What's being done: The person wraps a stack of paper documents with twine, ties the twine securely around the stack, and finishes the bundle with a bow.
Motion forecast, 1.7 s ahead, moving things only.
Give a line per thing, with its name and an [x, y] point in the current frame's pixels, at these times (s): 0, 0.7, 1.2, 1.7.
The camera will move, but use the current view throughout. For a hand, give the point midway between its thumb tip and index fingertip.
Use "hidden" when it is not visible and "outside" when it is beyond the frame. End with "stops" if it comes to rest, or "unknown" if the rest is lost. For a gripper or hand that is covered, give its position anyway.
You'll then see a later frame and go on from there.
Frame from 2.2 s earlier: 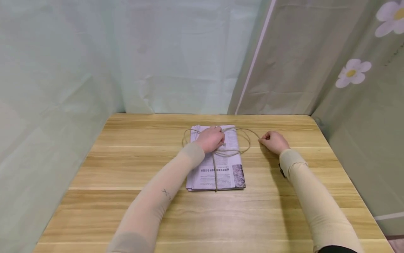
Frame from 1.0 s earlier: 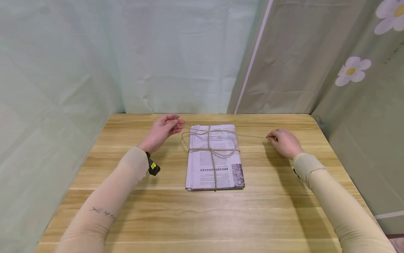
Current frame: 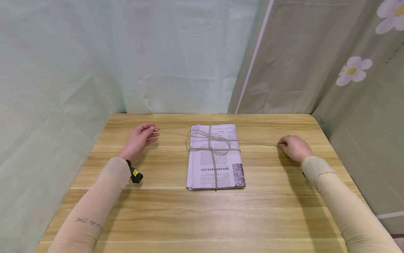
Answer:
left hand: [147, 126] [137, 136] [176, 137] unknown
right hand: [273, 145] [277, 147] [234, 142] unknown

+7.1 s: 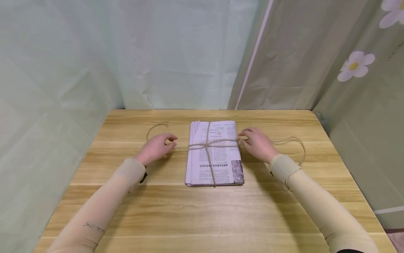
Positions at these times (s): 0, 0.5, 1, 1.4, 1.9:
left hand: [168, 142] [147, 152] [148, 149] [155, 133] unknown

